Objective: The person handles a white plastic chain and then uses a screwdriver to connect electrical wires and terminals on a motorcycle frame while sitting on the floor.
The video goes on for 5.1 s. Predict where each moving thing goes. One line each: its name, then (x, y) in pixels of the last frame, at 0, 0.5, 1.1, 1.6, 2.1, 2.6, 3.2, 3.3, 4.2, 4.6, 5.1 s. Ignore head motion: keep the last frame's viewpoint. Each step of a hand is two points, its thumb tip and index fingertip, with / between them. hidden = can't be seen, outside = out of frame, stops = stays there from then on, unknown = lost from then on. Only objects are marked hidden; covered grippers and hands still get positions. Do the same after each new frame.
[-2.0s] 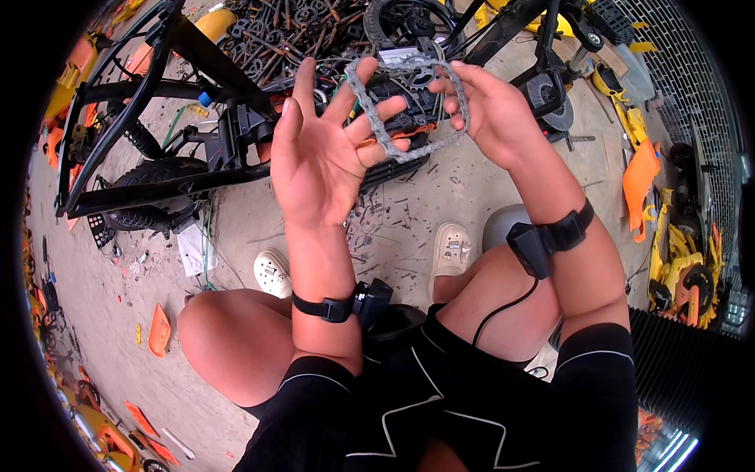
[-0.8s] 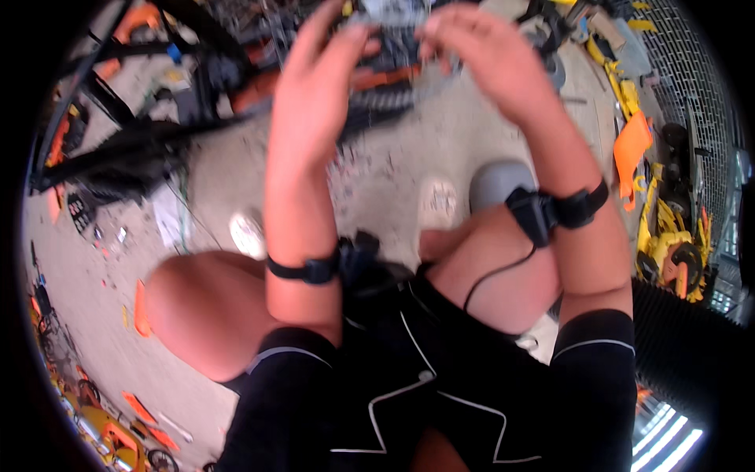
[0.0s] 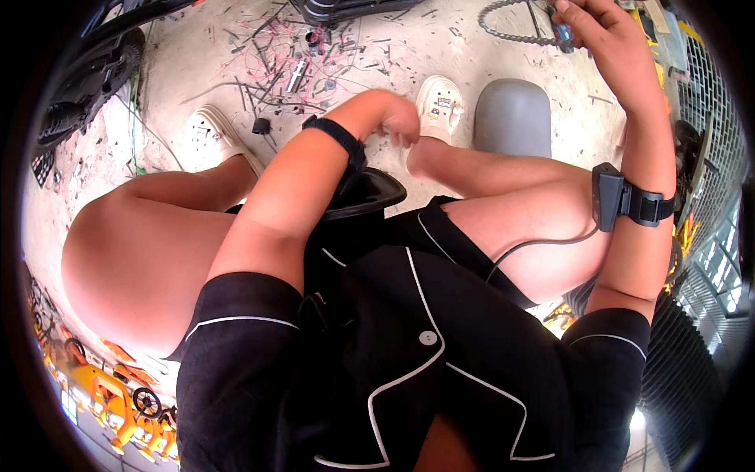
silver-white chain loop: (517, 24) (517, 28) (520, 30) (523, 32) (516, 29) (479, 10) hidden hidden outside hidden hidden
left hand: (413, 141)/(414, 146) (407, 169)/(406, 164) (419, 155)/(415, 159) (424, 150)/(423, 157) (426, 152)/(425, 159) (420, 150)/(419, 156) (423, 150)/(419, 159) (422, 150)/(418, 159) (401, 98)/(395, 100) outside unknown
right hand: (560, 3)/(557, 7) (569, 8)/(567, 10) (566, 3)/(562, 3) outside outside outside outside outside outside unknown

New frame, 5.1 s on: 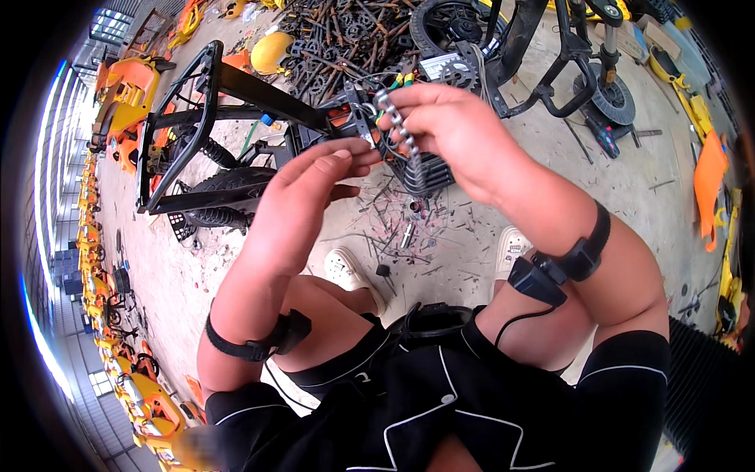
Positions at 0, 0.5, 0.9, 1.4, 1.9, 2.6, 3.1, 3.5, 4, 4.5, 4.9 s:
silver-white chain loop: (401, 133) (369, 143) (353, 137) (372, 133) (381, 184) (377, 149) (376, 151) (362, 156) (353, 160) (348, 168) (363, 169)
long black-handled screwdriver: (405, 92) (405, 92) (405, 92) (405, 92) (405, 92) (405, 92) (405, 92) (405, 92) (386, 95) (402, 58) (500, 91)
left hand: (338, 154)/(364, 144) (349, 141)/(376, 116) (329, 146)/(355, 122) (352, 175)/(349, 125) (367, 177)/(372, 162) (354, 166)/(377, 144) (361, 172)/(374, 145) (359, 167)/(368, 151) (348, 162)/(357, 143) (337, 157)/(351, 142) (363, 178)/(371, 159)
right hand: (404, 116)/(383, 108) (382, 153)/(360, 136) (385, 159)/(371, 140) (418, 154)/(386, 144) (396, 146)/(387, 136) (398, 129)/(390, 127) (378, 139)/(371, 135) (401, 108)/(405, 122) (388, 98)/(392, 84) (407, 73)/(413, 44) outside

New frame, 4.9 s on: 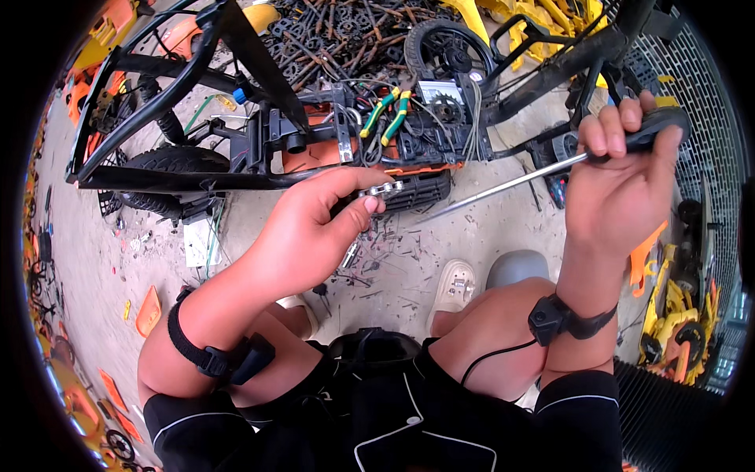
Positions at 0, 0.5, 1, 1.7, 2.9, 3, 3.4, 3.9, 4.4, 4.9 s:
silver-white chain loop: (375, 195) (393, 211) (392, 234) (379, 235) (376, 245) (376, 245) (366, 244) (374, 267) (379, 251) (386, 225)
long black-handled screwdriver: (560, 166) (564, 168) (555, 168) (523, 149) (546, 165) (547, 164) (530, 169) (522, 169) (543, 171) (549, 173)
left hand: (376, 206)/(384, 184) (394, 219)/(400, 200) (394, 225)/(403, 214) (367, 185)/(381, 179) (374, 207)/(390, 206) (375, 207)/(390, 205) (369, 175)/(379, 189) (366, 175)/(383, 188) (365, 190)/(384, 189) (374, 206)/(385, 191)
right hand: (676, 141)/(646, 98) (692, 159)/(674, 133) (671, 141)/(645, 117) (624, 109)/(613, 119) (646, 113)/(639, 141) (642, 110)/(636, 141) (625, 100)/(624, 130) (628, 118)/(624, 141) (642, 134)/(631, 152) (650, 139)/(639, 156)

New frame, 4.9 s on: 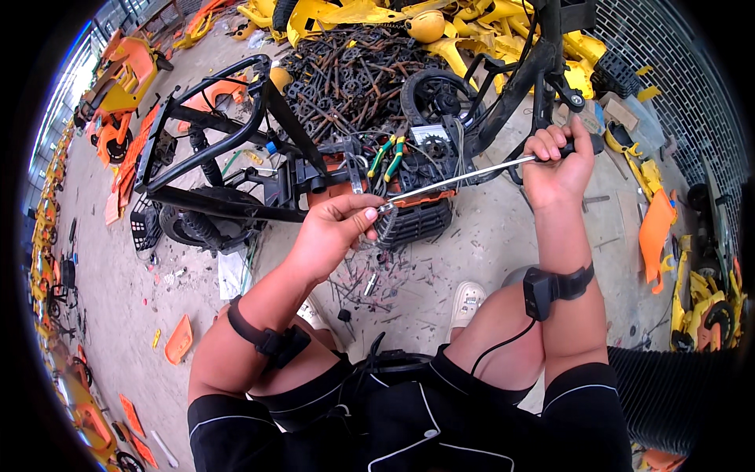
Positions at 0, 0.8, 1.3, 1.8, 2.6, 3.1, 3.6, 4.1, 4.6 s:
silver-white chain loop: (385, 227) (387, 240) (400, 238) (407, 219) (369, 204) (369, 210) stops
long black-handled screwdriver: (495, 169) (503, 180) (488, 146) (470, 140) (378, 137) (375, 138) (368, 144) (344, 143) (342, 140)
left hand: (374, 212)/(382, 203) (386, 232)/(390, 219) (398, 233)/(400, 215) (404, 204)/(407, 190) (355, 195)/(353, 184) (354, 196)/(352, 189) stops
right hand: (578, 118)/(571, 135) (549, 121)/(548, 151) (539, 73)/(513, 77) (498, 70)/(484, 82) (374, 99)/(374, 109) (372, 94)/(379, 104) (367, 97)/(376, 107) (327, 95)/(340, 100) (323, 86)/(337, 96)

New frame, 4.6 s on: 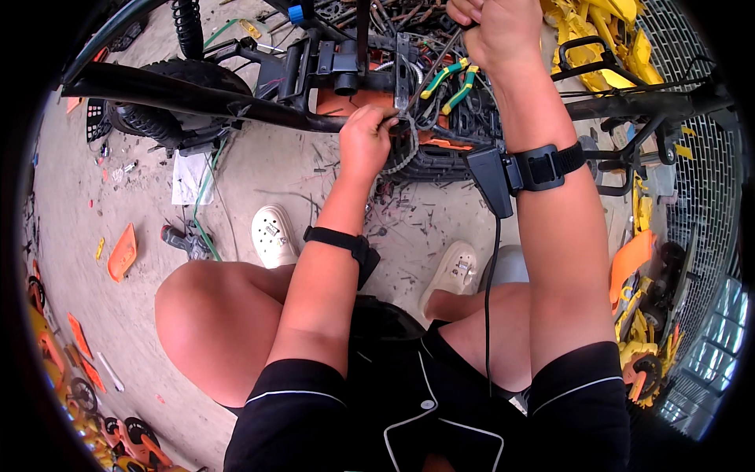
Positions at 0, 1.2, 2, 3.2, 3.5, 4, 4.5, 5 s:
silver-white chain loop: (401, 142) (397, 127) (400, 122) (399, 136) stops
long black-handled screwdriver: (451, 45) (501, 87) (524, 85) (503, 93) (495, 92) (461, 53) (474, 58) (471, 37)
green and yellow pliers: (451, 84) (451, 84) (451, 84) (451, 84) (451, 84) (451, 84) (451, 84) (427, 89)
left hand: (391, 119)/(391, 111) (399, 112)/(396, 104) (392, 85)/(392, 76) (387, 118)/(392, 110) (388, 118)/(392, 110) (388, 118)/(390, 108) (505, 0)/outside (537, 4)/(522, 0)
right hand: outside (547, 31)/(551, 52) (583, 45)/(576, 67) (548, 31)/(548, 54) (531, 22)/(532, 47) outside outside (447, 45)/(434, 35)

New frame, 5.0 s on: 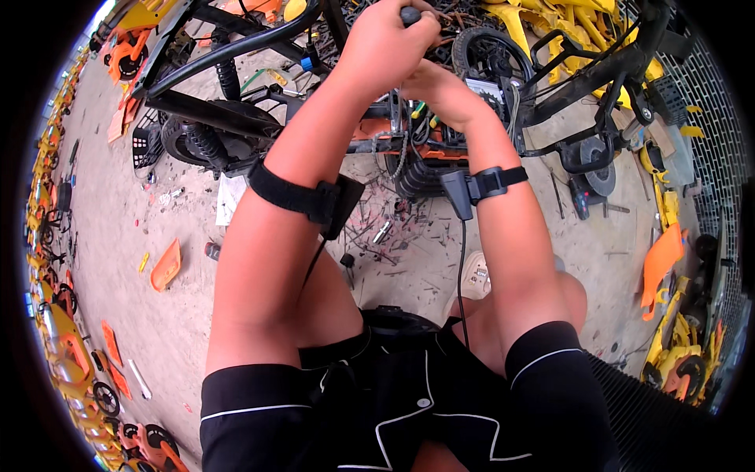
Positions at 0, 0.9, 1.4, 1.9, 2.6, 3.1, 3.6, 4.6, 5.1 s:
silver-white chain loop: (401, 149) (401, 149) (401, 149) (401, 149) (401, 149) (401, 149) (401, 149) (415, 151) (387, 205)
long black-handled screwdriver: (407, 59) (406, 39) (410, 40) (412, 41) (424, 43) (420, 48) (419, 50) (457, 74) (484, 89)
green and yellow pliers: (419, 111) (474, 55) outside (454, 20) outside (551, 5) (546, 38) (503, 105) (490, 125)
left hand: (441, 21)/(435, 22) (431, 10)/(429, 11) (436, 22)/(428, 20) (444, 19)/(437, 21) (448, 27)/(442, 23) (451, 29)/(448, 27) (437, 40)/(431, 39) (448, 106)/(445, 81) (387, 152)/(385, 149)
right hand: (413, 70)/(405, 65) (463, 53)/(484, 40) (481, 37)/outside (488, 64)/(487, 22) outside outside (505, 32)/(520, 6) (441, 41)/(445, 47) (490, 45)/(490, 59)

